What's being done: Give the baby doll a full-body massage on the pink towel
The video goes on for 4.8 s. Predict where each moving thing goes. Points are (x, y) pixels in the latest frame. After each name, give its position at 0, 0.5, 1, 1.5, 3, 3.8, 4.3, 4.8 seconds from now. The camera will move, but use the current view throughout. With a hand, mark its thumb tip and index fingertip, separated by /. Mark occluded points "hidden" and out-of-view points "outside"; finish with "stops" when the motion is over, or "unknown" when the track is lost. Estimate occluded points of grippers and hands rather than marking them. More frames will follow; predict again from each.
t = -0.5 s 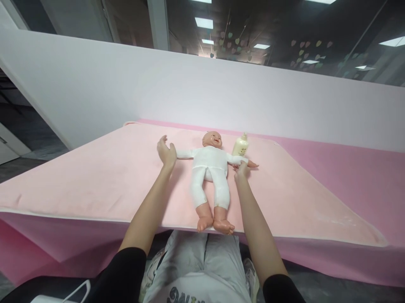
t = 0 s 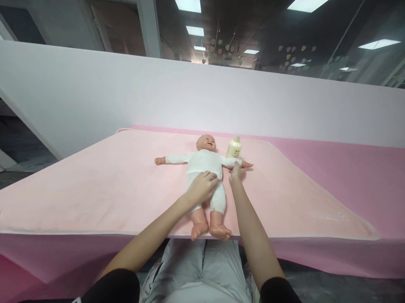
left hand: (215, 184)/(220, 182) (204, 230)/(204, 204) (194, 173)/(197, 157) (205, 177)/(206, 167) (193, 162)/(185, 153) (191, 168)/(190, 164) (211, 208)/(215, 209) (195, 165)/(193, 152)

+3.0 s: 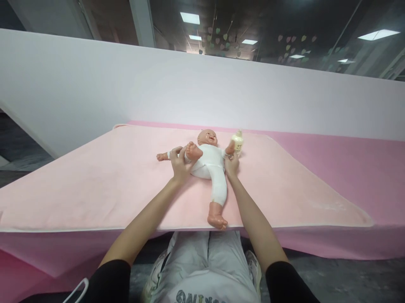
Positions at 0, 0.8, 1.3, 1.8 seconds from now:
left hand: (197, 157)/(188, 148) (195, 163)/(195, 159) (217, 201)/(221, 202) (200, 160)/(198, 147)

